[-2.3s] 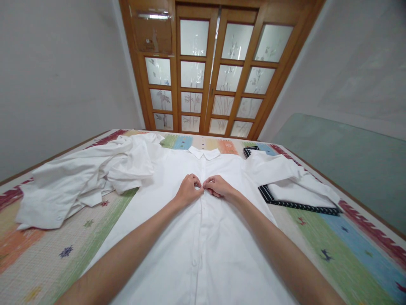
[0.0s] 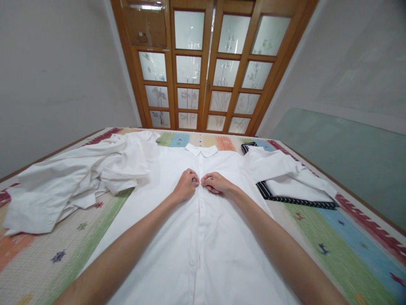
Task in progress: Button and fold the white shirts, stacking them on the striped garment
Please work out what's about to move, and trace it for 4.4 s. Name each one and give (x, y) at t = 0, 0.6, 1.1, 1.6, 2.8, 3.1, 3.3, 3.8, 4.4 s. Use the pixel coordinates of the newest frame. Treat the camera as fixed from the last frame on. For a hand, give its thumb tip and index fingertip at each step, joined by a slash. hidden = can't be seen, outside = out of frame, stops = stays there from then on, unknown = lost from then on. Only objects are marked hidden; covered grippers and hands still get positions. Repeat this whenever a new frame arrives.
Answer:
left hand: (197, 184)/(199, 184) (197, 183)/(200, 184) (197, 183)/(201, 181) (200, 184)/(201, 185) (201, 185)/(199, 193) (199, 185)/(199, 189) stops

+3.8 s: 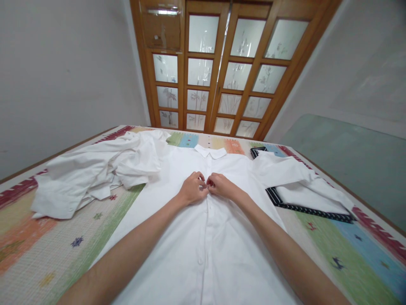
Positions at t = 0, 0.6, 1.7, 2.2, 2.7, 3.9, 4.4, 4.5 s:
white collared button-up shirt: (207, 203) (207, 204) (207, 205) (204, 206) (205, 212) (210, 197) stops
left hand: (206, 190)/(207, 191) (203, 186)/(206, 190) (203, 187)/(208, 190) (202, 190)/(205, 190) (202, 211)/(205, 197) (210, 178)/(211, 176) (211, 175)/(211, 169) (211, 176)/(210, 168)
right hand: (210, 187)/(207, 187) (206, 187)/(205, 186) (211, 187)/(206, 186) (210, 185)/(207, 185) (219, 254)/(206, 228) (227, 172)/(231, 164) unknown

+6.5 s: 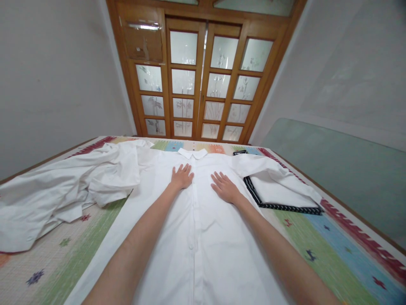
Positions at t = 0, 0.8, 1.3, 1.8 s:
left hand: (192, 174)/(191, 167) (191, 203)/(192, 191) (186, 210)/(196, 204) (191, 208)/(194, 208)
right hand: (212, 186)/(211, 176) (212, 184)/(211, 177) (191, 207)/(197, 209) (200, 205)/(199, 206)

